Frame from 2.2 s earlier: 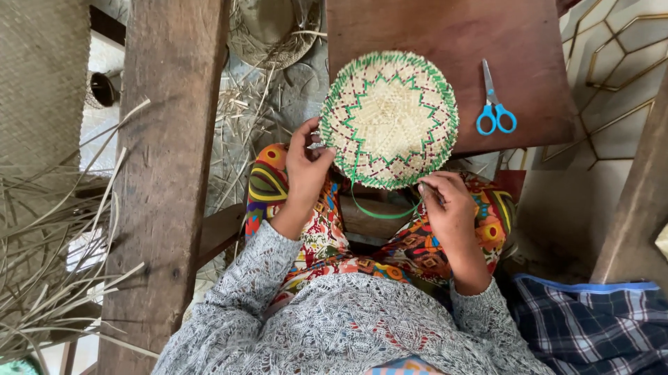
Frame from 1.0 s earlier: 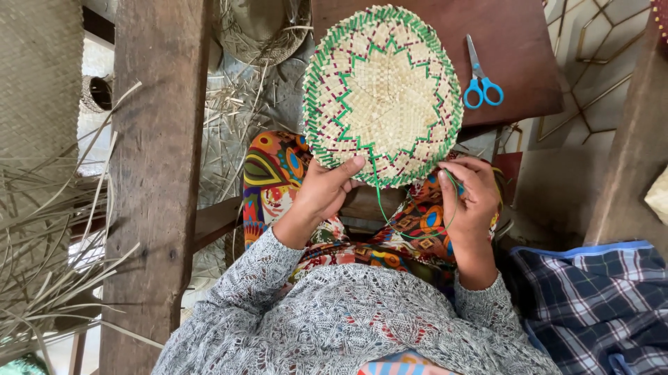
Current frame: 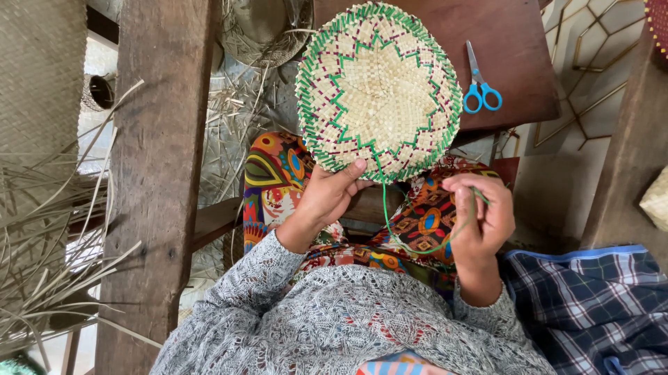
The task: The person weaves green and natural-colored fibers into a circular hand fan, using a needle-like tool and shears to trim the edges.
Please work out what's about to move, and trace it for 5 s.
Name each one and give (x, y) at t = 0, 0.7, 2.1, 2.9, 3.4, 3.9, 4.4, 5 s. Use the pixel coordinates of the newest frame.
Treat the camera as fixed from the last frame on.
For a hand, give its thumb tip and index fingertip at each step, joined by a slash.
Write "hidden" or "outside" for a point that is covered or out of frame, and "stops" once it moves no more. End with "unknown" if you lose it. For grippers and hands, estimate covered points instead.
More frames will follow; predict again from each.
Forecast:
round woven straw fan: (379, 93) (385, 124) (395, 171) (393, 197) (392, 203) (393, 205) (389, 207) (389, 210)
long metal needle: hidden hidden (418, 155) (406, 157) (403, 157) (398, 161) (397, 162) (401, 152)
thin green fiber strip: (430, 251) (392, 246) (382, 156) (399, 162) (390, 143) (387, 139) (375, 153) (380, 123)
left hand: (364, 158)/(360, 143) (364, 162)/(353, 136) (367, 161)/(371, 135) (375, 178)/(381, 164) (377, 182)/(380, 168) (374, 184)/(374, 172) stops
right hand: (458, 184)/(457, 181) (431, 158)/(423, 160) (424, 154)/(428, 148) (435, 128)/(442, 133) (428, 125)/(434, 132) (426, 125)/(432, 129) (415, 131)/(422, 135) (406, 131)/(414, 131)

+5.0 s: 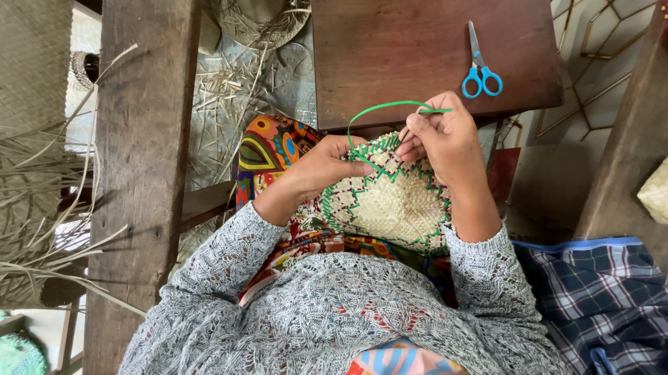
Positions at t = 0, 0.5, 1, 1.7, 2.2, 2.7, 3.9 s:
round woven straw fan: (390, 196) (390, 197) (389, 201) (386, 196) (384, 196) (383, 197) (387, 160)
long metal needle: (405, 136) (400, 144) (397, 149) (393, 152) (391, 150) (390, 151) hidden
thin green fiber strip: (384, 105) (385, 109) (378, 114) (379, 126) (375, 132) (377, 123) (367, 109)
left hand: (375, 171)/(378, 155) (374, 176)/(377, 156) (374, 176)/(377, 160) (369, 166)/(373, 155) (370, 164)/(372, 153) (368, 170)/(373, 157) (369, 150)/(371, 131)
right hand: (411, 114)/(418, 114) (406, 119)/(414, 119) (400, 128)/(409, 124) (407, 127)/(416, 127) (406, 124)/(413, 127) (398, 129)/(406, 131) (393, 131)/(410, 105)

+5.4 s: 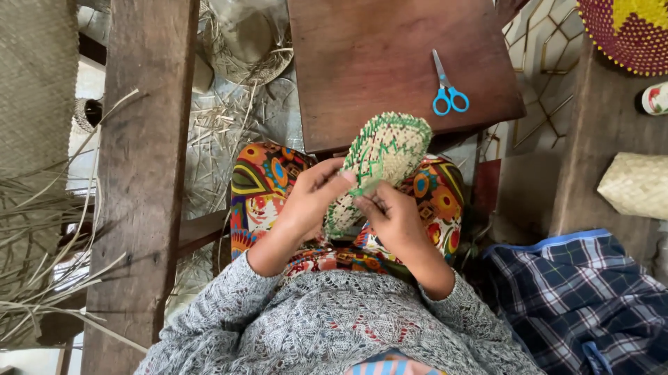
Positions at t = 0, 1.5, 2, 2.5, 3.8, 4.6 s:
round woven straw fan: (380, 169) (385, 120) (364, 113) (417, 172) (433, 173) (420, 173)
thin green fiber strip: (363, 189) (368, 190) (363, 185) (409, 243) (383, 190) (379, 192)
left hand: (353, 170)/(356, 157) (327, 123)/(333, 118) (299, 119)/(308, 115) (370, 150)/(374, 149) (378, 176)/(379, 161) (369, 176)/(372, 162)
right hand: (356, 199)/(362, 204) (377, 218)/(383, 217) (389, 225)/(390, 224) (415, 224)/(422, 225) (376, 215)/(385, 219) (377, 213)/(389, 221)

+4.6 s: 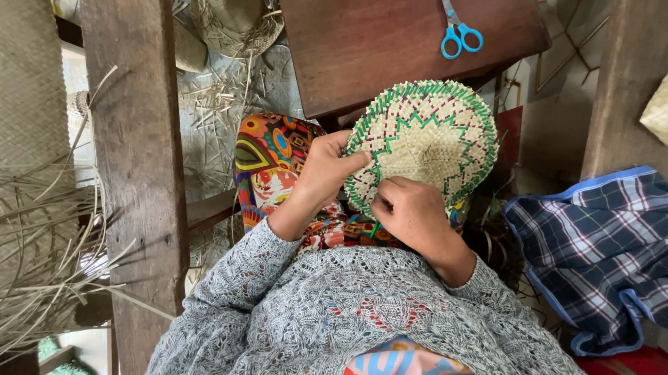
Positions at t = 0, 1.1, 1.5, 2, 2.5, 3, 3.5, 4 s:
round woven straw fan: (423, 148) (414, 149) (402, 143) (393, 155) (404, 164) (399, 165) (405, 159) (411, 155)
long metal needle: hidden hidden hidden (409, 141) (392, 153) (392, 154) (397, 153) (399, 152)
thin green fiber strip: (378, 174) (390, 222) (407, 251) (440, 199) (443, 217) (447, 215) (451, 215) (456, 215)
left hand: (367, 156)/(369, 140) (366, 153)/(358, 126) (355, 143)/(356, 132) (350, 137)/(355, 130) (354, 145)/(359, 139) (357, 147)/(361, 141) (354, 146)/(358, 136) (351, 142)/(357, 133)
right hand: (378, 196)/(390, 204) (389, 189)/(397, 194) (449, 202)/(435, 194) (410, 141)/(408, 137) (422, 128)/(426, 127) (423, 128)/(425, 129) (427, 134)/(433, 132) (433, 132)/(437, 130)

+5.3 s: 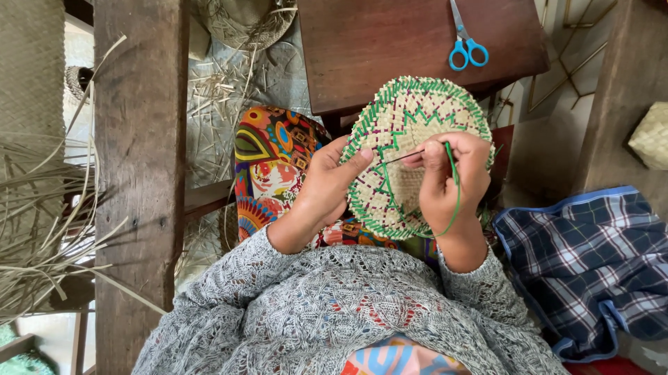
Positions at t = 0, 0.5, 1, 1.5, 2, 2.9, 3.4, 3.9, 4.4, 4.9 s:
round woven straw fan: (415, 158) (429, 159) (410, 156) (400, 155) (389, 166) (385, 171) (395, 183) (391, 185) (406, 160) (405, 167)
thin green fiber strip: (453, 220) (475, 212) (469, 204) (466, 202) (464, 189) (459, 165) (443, 156) (452, 169) (465, 215) (466, 218)
left hand: (372, 149)/(375, 137) (374, 149)/(377, 135) (372, 148)/(376, 135) (368, 149)/(369, 136) (368, 153)/(372, 142) (374, 159)/(371, 143) (372, 161)/(373, 148) (370, 156)/(372, 142) (378, 174)/(379, 143) (375, 176)/(381, 149)
right hand: (435, 142)/(438, 143) (455, 139)/(455, 139) (444, 128)/(446, 128) (438, 128)/(443, 130) (422, 131)/(429, 131) (413, 134)/(416, 136) (421, 129)/(431, 130) (417, 136)/(422, 137) (439, 140)/(448, 142) (434, 142)/(444, 145)

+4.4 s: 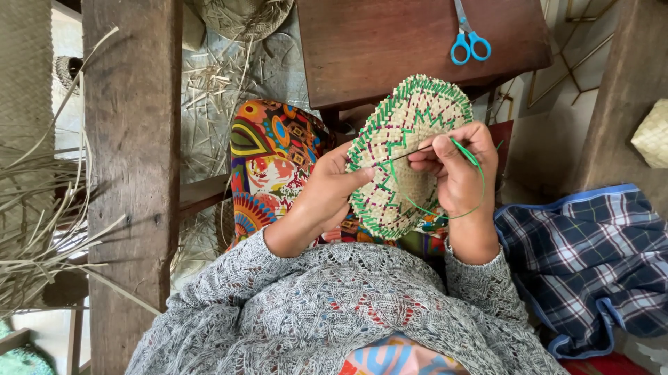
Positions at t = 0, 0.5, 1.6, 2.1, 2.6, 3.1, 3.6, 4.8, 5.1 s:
round woven straw fan: (407, 156) (406, 164) (403, 165) (401, 179) (394, 178) (399, 165) stops
thin green fiber strip: (467, 213) (467, 216) (458, 220) (460, 199) (450, 193) (460, 228) (468, 219) (481, 196) (474, 205)
left hand: (378, 171)/(379, 139) (376, 173)/(381, 145) (378, 169)/(382, 142) (381, 173)/(384, 152) (374, 169)/(377, 152) (378, 167)/(382, 143) (375, 170)/(376, 143) (375, 174)/(379, 143) (375, 174)/(379, 148)
right hand: (441, 136)/(450, 139) (436, 139)/(446, 142) (449, 139)/(460, 140) (448, 135)/(454, 137) (441, 136)/(446, 138) (454, 149)/(462, 155) (448, 143)/(452, 147) (436, 137)/(442, 141) (440, 140)/(446, 143)

